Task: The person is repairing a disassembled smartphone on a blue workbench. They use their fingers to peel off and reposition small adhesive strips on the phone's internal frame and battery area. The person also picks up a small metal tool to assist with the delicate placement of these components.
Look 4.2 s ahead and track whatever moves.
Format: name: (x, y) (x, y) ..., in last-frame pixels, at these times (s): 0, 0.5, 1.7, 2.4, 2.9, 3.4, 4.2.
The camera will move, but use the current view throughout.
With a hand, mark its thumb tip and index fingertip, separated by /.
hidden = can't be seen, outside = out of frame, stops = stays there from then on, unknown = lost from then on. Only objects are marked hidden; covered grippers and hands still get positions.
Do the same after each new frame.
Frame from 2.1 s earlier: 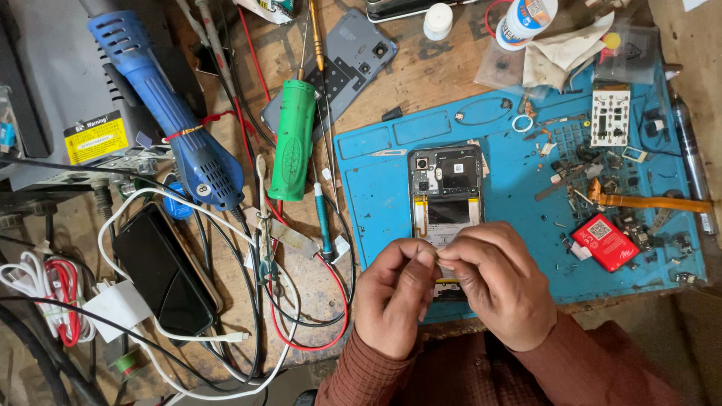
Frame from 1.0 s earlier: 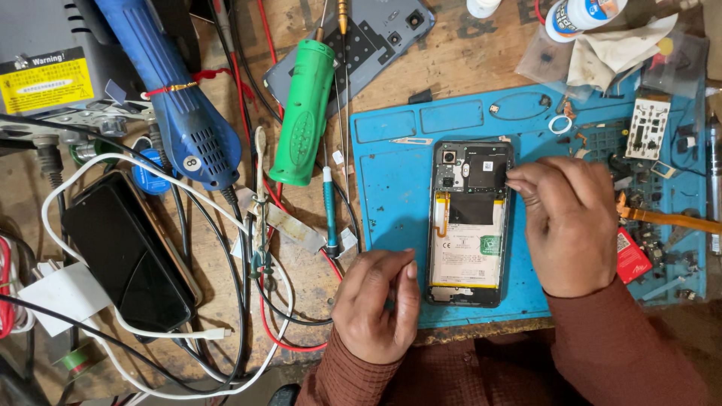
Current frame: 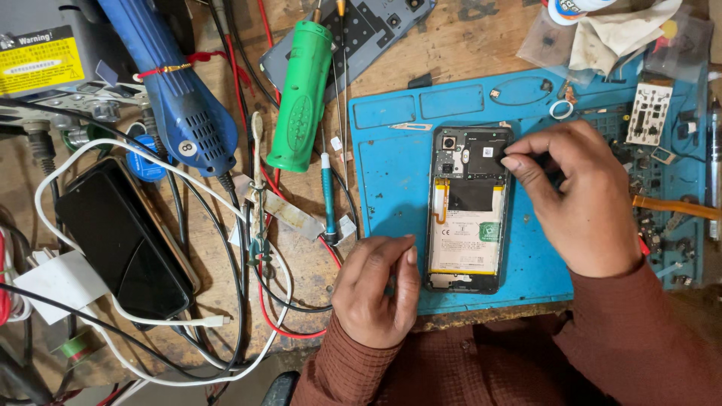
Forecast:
left hand: (407, 250)/(405, 237) (407, 250)/(408, 236) (387, 214)/(382, 211) (476, 262)/(470, 260) (436, 259)/(441, 240) (419, 275)/(422, 258) (415, 271)/(420, 253)
right hand: (508, 162)/(519, 150) (514, 157)/(520, 149) (516, 236)/(516, 219) (493, 266)/(502, 250) (535, 168)/(541, 169) (514, 140)/(520, 139) (516, 140)/(521, 134)

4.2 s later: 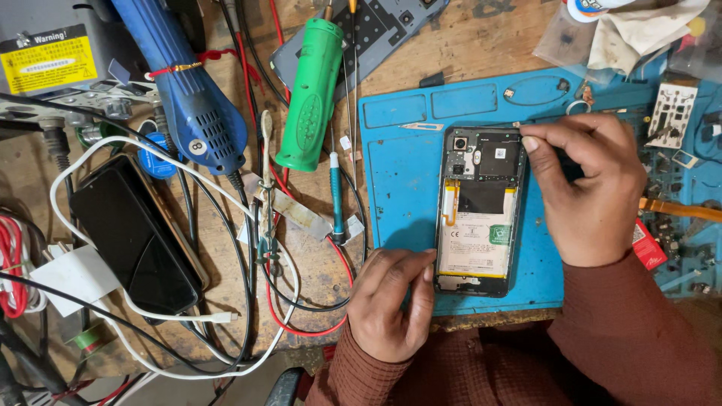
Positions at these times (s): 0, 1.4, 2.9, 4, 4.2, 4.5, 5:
left hand: (421, 270)/(427, 251) (422, 270)/(424, 252) (377, 217)/(369, 222) (455, 250)/(467, 262) (452, 255)/(463, 267) (456, 269)/(463, 273) (439, 277)/(441, 259)
right hand: (527, 136)/(533, 130) (521, 135)/(530, 127) (527, 234)/(526, 220) (479, 275)/(492, 243) (478, 272)/(490, 248) (481, 279)/(487, 261) (505, 260)/(515, 247)

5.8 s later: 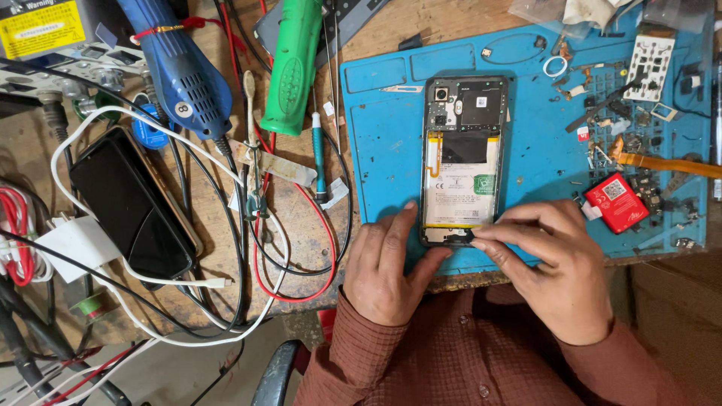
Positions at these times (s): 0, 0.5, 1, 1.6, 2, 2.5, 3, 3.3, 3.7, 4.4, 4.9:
right hand: (482, 246)/(484, 227) (476, 240)/(474, 222) (491, 245)/(473, 217) (493, 248)/(474, 229) (501, 254)/(470, 234) (495, 253)/(470, 232) (472, 270)/(466, 240) (473, 267)/(468, 237) stops

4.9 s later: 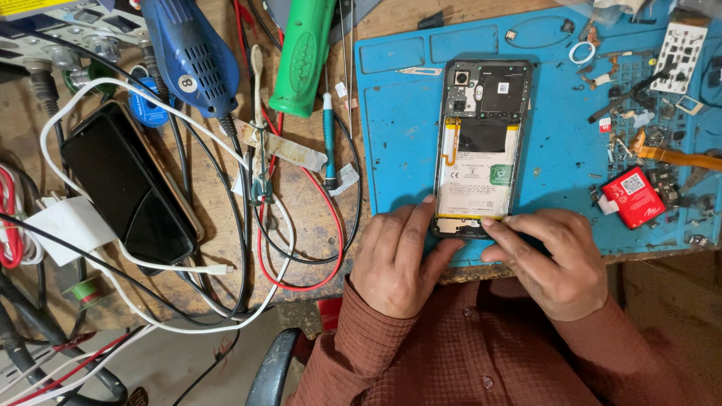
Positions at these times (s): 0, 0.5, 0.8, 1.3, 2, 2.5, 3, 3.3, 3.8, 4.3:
left hand: (454, 241)/(427, 197) (452, 240)/(427, 198) (452, 241)/(427, 199) (453, 239)/(426, 196) (350, 222)/(354, 193) (366, 206)/(361, 196) (489, 258)/(492, 267) (492, 269)/(500, 269) (464, 270)/(459, 255) (432, 259)/(440, 215)
right hand: (487, 254)/(487, 224) (484, 254)/(481, 228) (486, 252)/(484, 226) (488, 248)/(484, 221) (483, 259)/(498, 219) (487, 256)/(505, 219) (499, 274)/(515, 241) (504, 271)/(526, 254) (510, 251)/(521, 240) (494, 255)/(504, 241)

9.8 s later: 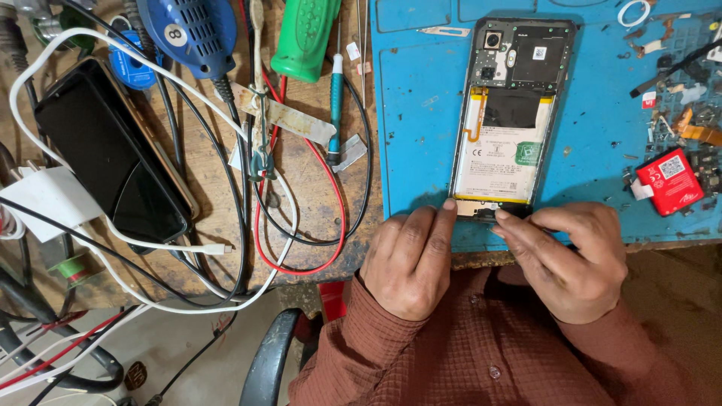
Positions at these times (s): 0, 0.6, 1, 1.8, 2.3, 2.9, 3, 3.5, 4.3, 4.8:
left hand: (435, 233)/(448, 198) (435, 233)/(448, 201) (435, 233)/(448, 200) (436, 232)/(449, 200) (437, 229)/(451, 199) (467, 251)/(496, 220) (467, 250)/(500, 218) (468, 249)/(503, 215) (389, 195)/(394, 164) (372, 151)/(379, 122)
right hand: (499, 233)/(503, 216) (505, 230)/(514, 217) (504, 232)/(513, 216) (502, 230)/(513, 211) (502, 223)/(515, 209) (510, 234)/(523, 206) (509, 233)/(521, 205) (512, 231)/(525, 204) (516, 228)/(535, 205) (512, 224)/(533, 204)

